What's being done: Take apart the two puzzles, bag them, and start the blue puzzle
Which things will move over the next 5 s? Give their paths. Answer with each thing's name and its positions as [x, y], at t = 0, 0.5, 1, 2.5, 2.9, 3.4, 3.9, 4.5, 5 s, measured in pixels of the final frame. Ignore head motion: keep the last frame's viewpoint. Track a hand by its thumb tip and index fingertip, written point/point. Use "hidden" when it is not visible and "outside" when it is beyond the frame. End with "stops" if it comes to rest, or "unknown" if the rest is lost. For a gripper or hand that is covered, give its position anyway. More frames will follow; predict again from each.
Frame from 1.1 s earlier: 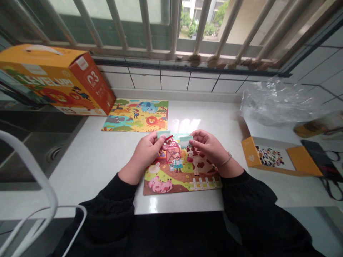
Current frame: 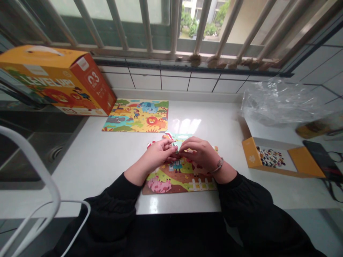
stack of farm puzzle pieces: [181, 152] [192, 156] [188, 157] [188, 142] [187, 143] [190, 138] [192, 135] [187, 143] [187, 145]
left hand: [180, 147]/[177, 146] [175, 148]/[176, 148] [174, 147]/[175, 148] [171, 142]/[167, 137] [176, 142]/[174, 142] [171, 140]/[172, 136] [174, 143]/[173, 137] [173, 140]/[171, 136] [173, 136]/[173, 132]
right hand: [179, 154]/[181, 154] [187, 153]/[186, 142] [188, 165]/[187, 154] [186, 146]/[187, 143] [184, 145]/[188, 143] [186, 142]/[189, 140] [187, 138]/[191, 137] [182, 147]/[185, 143] [183, 149]/[186, 147]

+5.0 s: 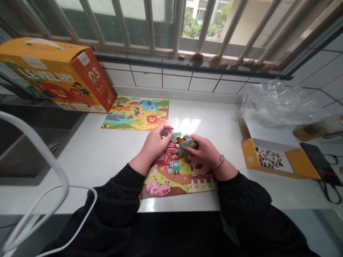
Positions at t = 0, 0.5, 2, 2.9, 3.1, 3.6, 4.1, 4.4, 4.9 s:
left hand: [173, 135]/[173, 131] [174, 137]/[173, 130] [171, 144]/[176, 140] [178, 152]/[182, 150] [182, 155]/[182, 150] [179, 152]/[185, 145] [181, 154]/[187, 149] [180, 154]/[186, 147] [179, 154]/[189, 143]
right hand: [183, 148]/[186, 146] [183, 148]/[186, 146] [187, 148]/[185, 140] [185, 152]/[184, 137] [185, 153]/[182, 137] [182, 153]/[183, 144] [191, 150]/[193, 140] [216, 147]/[216, 146] [204, 155]/[207, 153]

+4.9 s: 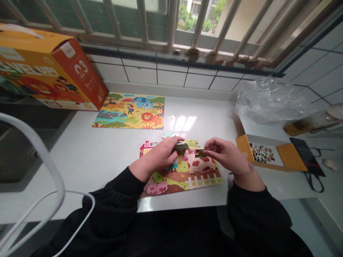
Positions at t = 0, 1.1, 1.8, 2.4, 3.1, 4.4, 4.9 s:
right hand: [201, 152]/[204, 150] [205, 153]/[211, 148] [209, 151]/[209, 153] [182, 144]/[185, 143] [206, 136]/[208, 139] [184, 150]/[184, 147] [190, 164]/[194, 158]

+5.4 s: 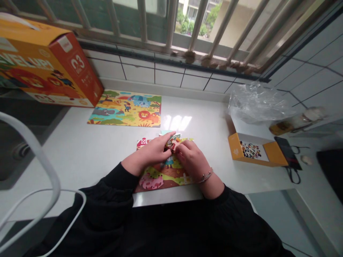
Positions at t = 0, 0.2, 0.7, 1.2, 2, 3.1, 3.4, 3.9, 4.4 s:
stack of farm puzzle pieces: [174, 141] [173, 141] [176, 140] [175, 141] [163, 127] [173, 140] stops
left hand: [172, 150]/[177, 133] [175, 151]/[177, 133] [171, 148]/[180, 137] [170, 148]/[179, 137] [163, 133]/[161, 119] [170, 146]/[177, 132] stops
right hand: [177, 149]/[175, 152] [176, 153]/[173, 154] [200, 149]/[201, 138] [190, 144]/[192, 140] [182, 143]/[184, 143] [184, 148]/[185, 141] [182, 147]/[183, 146] [182, 147]/[183, 146] [190, 156]/[191, 151]

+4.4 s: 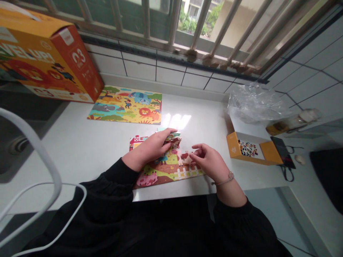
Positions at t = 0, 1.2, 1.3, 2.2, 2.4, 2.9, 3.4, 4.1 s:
white fence puzzle strip: [191, 171] [194, 169] [194, 169] [197, 153] [183, 145] [183, 144] [184, 144] [193, 148]
left hand: [172, 143]/[178, 132] [172, 146]/[178, 134] [172, 146]/[178, 133] [176, 145]/[179, 133] [178, 153]/[180, 134] [173, 148]/[178, 138] stops
right hand: [189, 154]/[190, 149] [202, 167]/[204, 158] [201, 166]/[203, 156] [193, 153]/[196, 150] [179, 149]/[181, 144] [189, 144]/[188, 143] [191, 147]/[192, 146] [199, 148]/[200, 147]

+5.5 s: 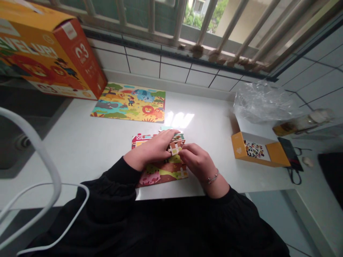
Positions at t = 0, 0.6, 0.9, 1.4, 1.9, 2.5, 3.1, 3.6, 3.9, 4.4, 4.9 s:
farm jigsaw puzzle: [164, 165] [164, 165] [164, 165] [164, 165] [164, 165] [170, 158] [167, 160] [171, 159] [172, 157] [180, 150] [185, 146]
stack of farm puzzle pieces: [177, 141] [181, 144] [181, 141] [182, 140] [184, 142] [186, 136] [193, 132] [183, 139] [184, 140] [196, 132] [216, 129]
left hand: [172, 151]/[182, 135] [172, 151]/[179, 139] [167, 138]/[164, 125] [165, 136]/[163, 133] [167, 145]/[165, 138] [171, 136]/[175, 131] [168, 138]/[168, 133] [168, 137]/[172, 133] [170, 136]/[170, 126] [178, 140]/[178, 135] [174, 136]/[169, 128]
right hand: [181, 153]/[177, 158] [177, 152]/[181, 137] [177, 148]/[179, 139] [179, 148]/[180, 138] [179, 151]/[181, 140] [184, 142]/[188, 133] [189, 136]/[192, 128] [179, 146]/[180, 135] [180, 145]/[181, 138] [196, 133]/[192, 127] [224, 124]/[208, 116]

